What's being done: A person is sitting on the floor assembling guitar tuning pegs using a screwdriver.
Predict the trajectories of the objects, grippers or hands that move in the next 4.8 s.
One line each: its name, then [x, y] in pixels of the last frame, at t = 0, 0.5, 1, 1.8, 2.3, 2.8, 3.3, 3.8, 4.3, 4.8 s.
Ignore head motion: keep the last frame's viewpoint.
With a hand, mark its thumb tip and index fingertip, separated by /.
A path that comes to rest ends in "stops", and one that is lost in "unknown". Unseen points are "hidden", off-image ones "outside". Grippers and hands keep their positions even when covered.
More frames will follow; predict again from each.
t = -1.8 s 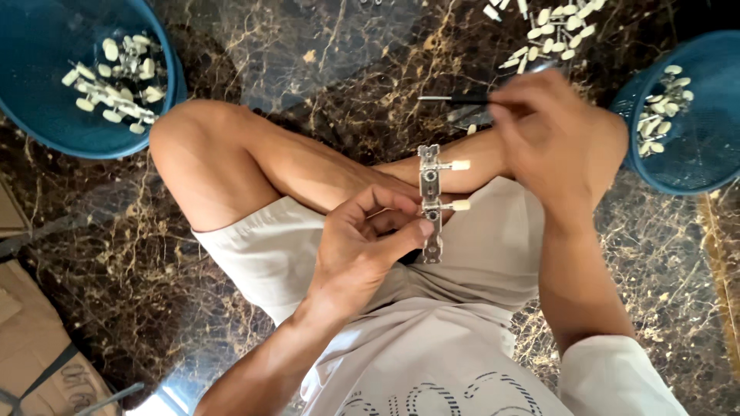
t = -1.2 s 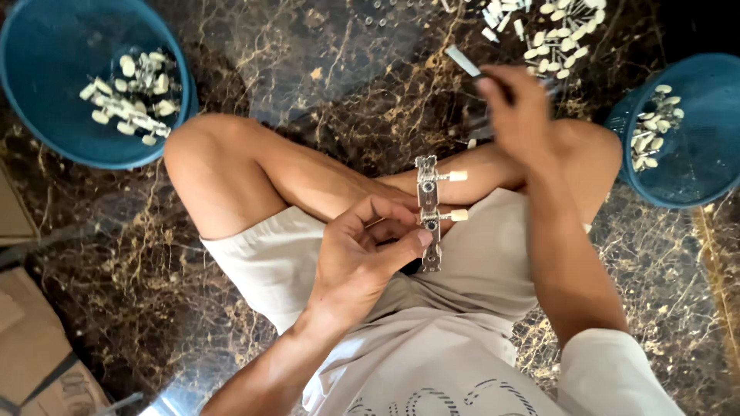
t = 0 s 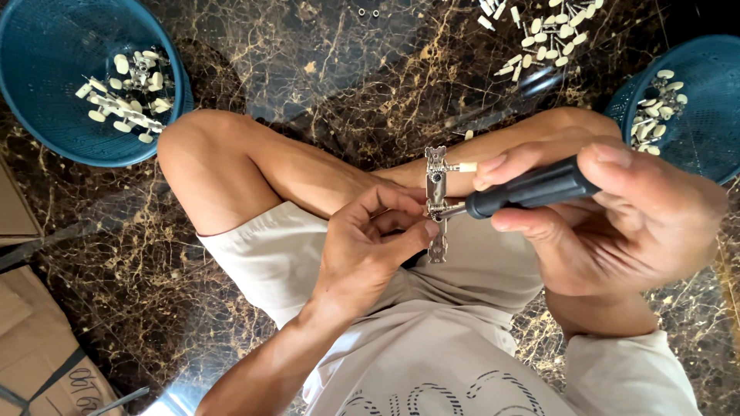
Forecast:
metal tuner plate with cream pegs: [436, 205] [433, 200] [430, 196] [422, 186] [409, 176] [408, 178] [403, 176] [406, 179] [419, 186] [420, 182]
black-handled screwdriver: [515, 194] [490, 240] [476, 244] [471, 245] [459, 256] [460, 267] [453, 265] [444, 273] [445, 266] [447, 261]
left hand: [433, 228]/[417, 216] [433, 222]/[427, 197] [431, 217]/[427, 192] [427, 207]/[422, 180] [417, 198]/[403, 172] [414, 200]/[400, 176] [408, 199]/[395, 174] [412, 202]/[400, 176] [425, 207]/[414, 179] [421, 205]/[415, 176]
right hand: [511, 223]/[605, 149] [533, 271]/[551, 262] [502, 302]/[535, 289] [488, 290]/[521, 291] [481, 325]/[530, 326] [473, 336]/[500, 358] [485, 350]/[486, 352] [463, 341]/[485, 348] [464, 332]/[468, 328] [500, 345]/[500, 341]

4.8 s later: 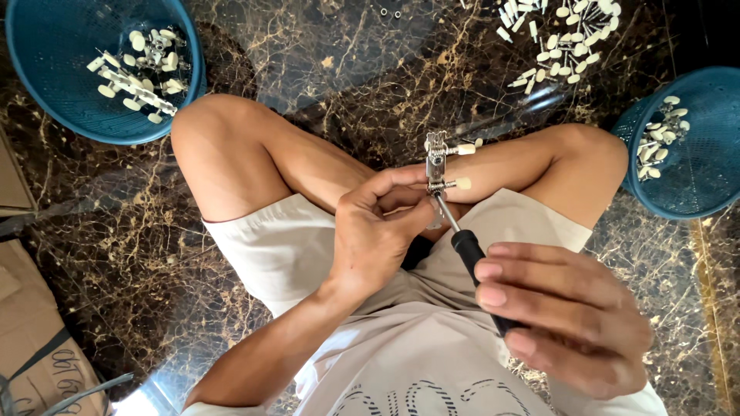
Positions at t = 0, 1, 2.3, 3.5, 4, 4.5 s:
metal tuner plate with cream pegs: [436, 181] [434, 183] [438, 185] [438, 181] [437, 179] [436, 129]
black-handled screwdriver: [474, 257] [474, 264] [474, 269] [470, 263] [470, 258] [515, 242]
left hand: [435, 204]/[432, 175] [436, 206]/[427, 176] [440, 206]/[432, 178] [440, 205]/[433, 173] [436, 201]/[431, 169] [439, 157]/[426, 125]
right hand: [515, 345]/[518, 340] [477, 334]/[526, 346] [486, 341]/[517, 349] [479, 331]/[507, 352] [505, 346]/[517, 334] [525, 309]/[571, 284]

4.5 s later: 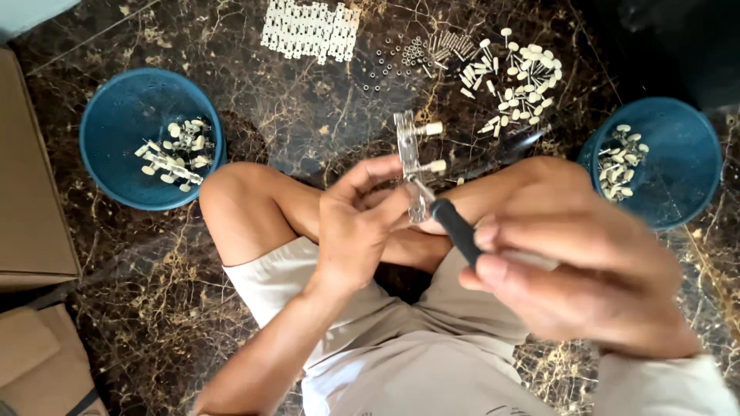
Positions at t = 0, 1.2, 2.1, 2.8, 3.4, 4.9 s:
metal tuner plate with cream pegs: [410, 166] [368, 159] [377, 162] [395, 202] [389, 196] [376, 198]
black-handled screwdriver: [456, 226] [456, 222] [454, 215] [456, 178] [461, 211] [438, 214]
left hand: [415, 187]/[403, 165] [376, 184]/[361, 166] [381, 184]/[372, 165] [385, 197]/[400, 201] [374, 195]/[383, 185] [354, 179]/[378, 178]
right hand: [477, 283]/[488, 244] [465, 234]/[475, 218] [466, 243]/[478, 213] [486, 187]/[473, 156] [464, 221]/[452, 192] [447, 219]/[440, 205]

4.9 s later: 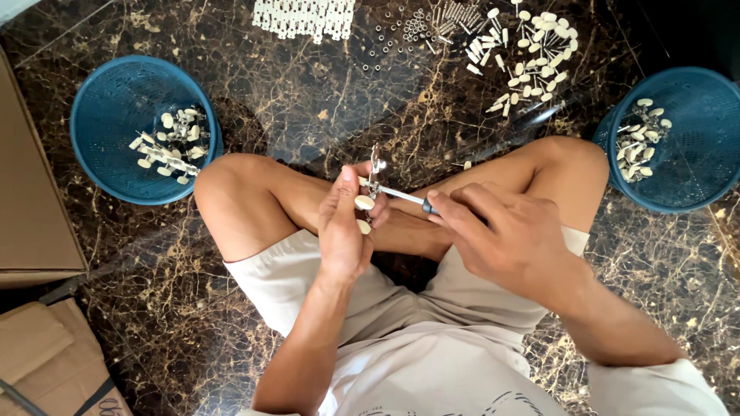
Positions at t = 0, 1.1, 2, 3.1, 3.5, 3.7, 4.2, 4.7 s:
metal tuner plate with cream pegs: [372, 188] [369, 190] [376, 186] [385, 180] [387, 182] [386, 183] [377, 173] [376, 147]
black-handled screwdriver: [435, 207] [427, 206] [436, 206] [445, 197] [445, 198] [444, 198] [435, 190] [453, 138]
left hand: [348, 170]/[373, 167] [344, 163]/[376, 159] [362, 166]/[368, 179] [371, 165]/[373, 172] [374, 167]/[374, 175] [375, 170]/[377, 176] [363, 155]/[372, 162] [352, 133]/[375, 128]
right hand: [445, 213]/[437, 197] [441, 216]/[407, 201] [457, 216]/[396, 192] [446, 208]/[404, 188] [444, 210]/[399, 189] [441, 212]/[402, 188] [425, 193]/[394, 174] [443, 137]/[442, 129]

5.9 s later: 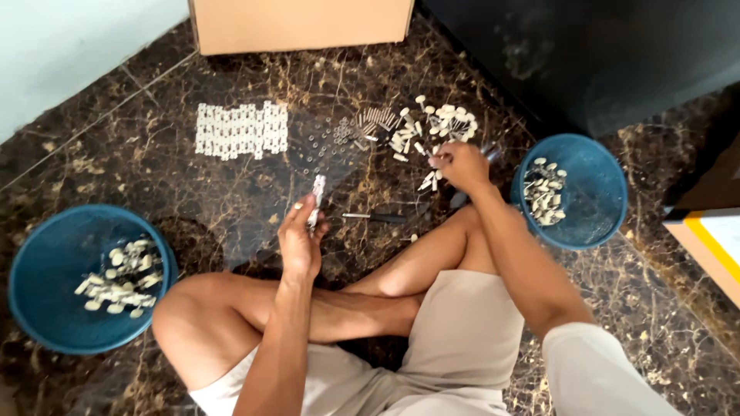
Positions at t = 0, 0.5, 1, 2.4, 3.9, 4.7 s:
metal tuner plate with cream pegs: [316, 202] [320, 205] [348, 211] [344, 203] [348, 194] [351, 195]
tuning peg with cream button: hidden [431, 159] [386, 199] [371, 213] hidden hidden
left hand: [313, 197]/[314, 196] [303, 195]/[320, 189] [341, 203]/[346, 207] [350, 212]/[334, 181] [349, 219]/[338, 195] [352, 218]/[346, 193]
right hand: [430, 159]/[434, 156] [432, 166]/[438, 159] [381, 203]/[378, 202] [368, 220]/[370, 208] [361, 216]/[348, 204] [360, 216]/[351, 206]

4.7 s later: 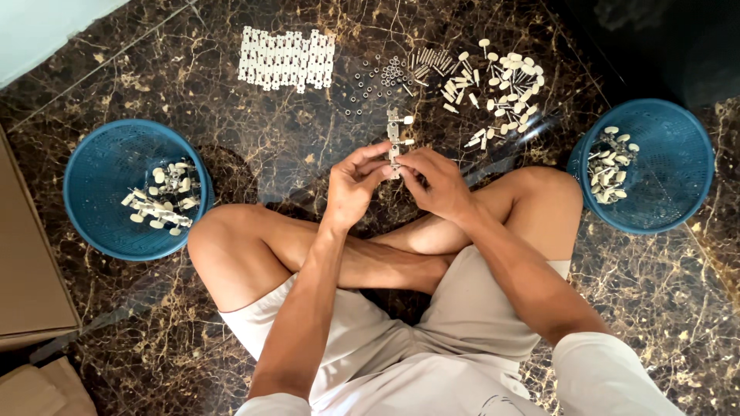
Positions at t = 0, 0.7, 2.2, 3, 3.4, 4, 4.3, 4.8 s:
metal tuner plate with cream pegs: [394, 144] [379, 159] [381, 164] [364, 150] [363, 150] [373, 153] stops
small white roller post: hidden hidden hidden hidden [422, 133] [389, 178] [391, 179] [394, 181]
left hand: [392, 170]/[390, 142] [382, 158]/[377, 138] [383, 171]/[374, 143] [366, 161]/[351, 140] [366, 162]/[353, 145] [377, 162]/[368, 149] [378, 163]/[371, 150] [382, 164]/[373, 153]
right hand: [401, 168]/[394, 157] [388, 180]/[382, 173] [393, 182]/[384, 172] [450, 121]/[452, 116] [425, 138]/[424, 132] [394, 174]/[389, 170] [391, 177]/[388, 171] [391, 180]/[391, 160]

